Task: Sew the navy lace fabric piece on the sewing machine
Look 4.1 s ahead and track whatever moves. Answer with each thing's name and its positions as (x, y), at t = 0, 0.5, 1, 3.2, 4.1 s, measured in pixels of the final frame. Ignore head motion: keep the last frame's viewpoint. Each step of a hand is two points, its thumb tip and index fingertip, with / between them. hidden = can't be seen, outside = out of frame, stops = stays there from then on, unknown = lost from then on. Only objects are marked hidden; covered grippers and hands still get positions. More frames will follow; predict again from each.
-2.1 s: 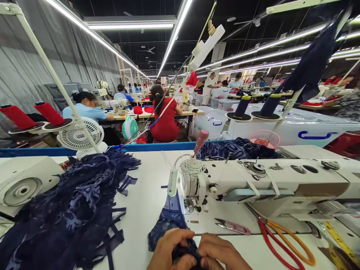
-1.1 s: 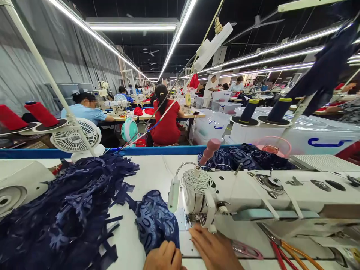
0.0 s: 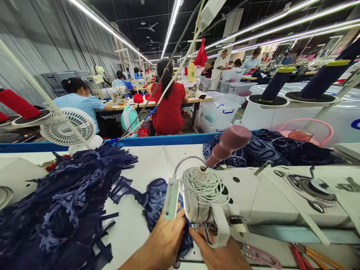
left hand: (179, 232)/(193, 220) (179, 233)/(193, 228) (184, 236)/(193, 233) (189, 245)/(193, 245) (186, 241)/(194, 243)

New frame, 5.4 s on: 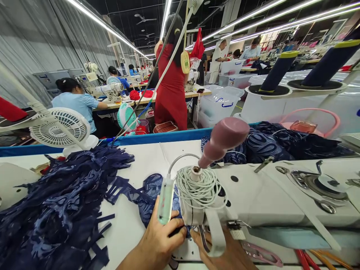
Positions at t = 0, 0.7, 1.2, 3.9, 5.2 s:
navy lace fabric piece: (156, 201) (157, 198) (158, 196) (156, 189) outside
left hand: (178, 233)/(187, 234) (175, 225)/(183, 230) (174, 225)/(184, 228) (169, 226)/(185, 220) outside
right hand: (205, 240)/(192, 232) (208, 232)/(192, 227) (208, 233)/(192, 226) (222, 235)/(211, 236) outside

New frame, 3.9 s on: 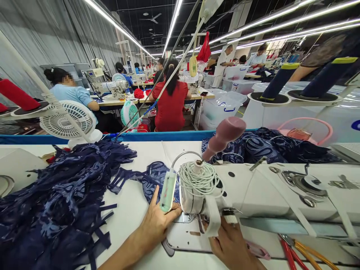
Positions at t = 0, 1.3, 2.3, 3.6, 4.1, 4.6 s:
navy lace fabric piece: (157, 183) outside outside outside outside outside
pink thread snips: (256, 250) (256, 250) (256, 250) (241, 242) (233, 256) outside
left hand: (168, 217)/(183, 213) (170, 269)/(171, 269) outside (192, 253)/(183, 250) (199, 262)/(185, 249) (198, 264)/(185, 250)
right hand: (216, 227)/(207, 228) outside (198, 235)/(197, 241) (254, 248)/(241, 237) unknown

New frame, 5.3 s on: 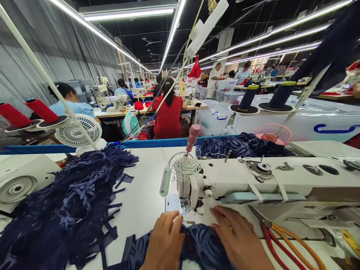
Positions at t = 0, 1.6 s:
left hand: (182, 235)/(185, 223) (185, 249)/(186, 237)
right hand: (216, 225)/(209, 215) (233, 221)/(224, 214)

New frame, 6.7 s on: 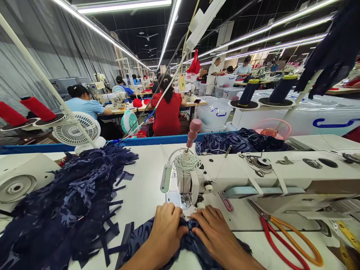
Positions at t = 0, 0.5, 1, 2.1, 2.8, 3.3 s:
navy lace fabric piece: (188, 238) (190, 241) (192, 240) (189, 238) (193, 247) (197, 247)
left hand: (179, 225)/(180, 218) (184, 227)/(182, 223) (185, 232)/(188, 220) (186, 223)/(186, 218) (196, 229)/(190, 235) (195, 229)/(188, 236)
right hand: (198, 225)/(192, 218) (193, 225)/(189, 225) (190, 217)/(189, 219) (197, 220)/(192, 220) (198, 232)/(199, 241) (203, 225)/(209, 236)

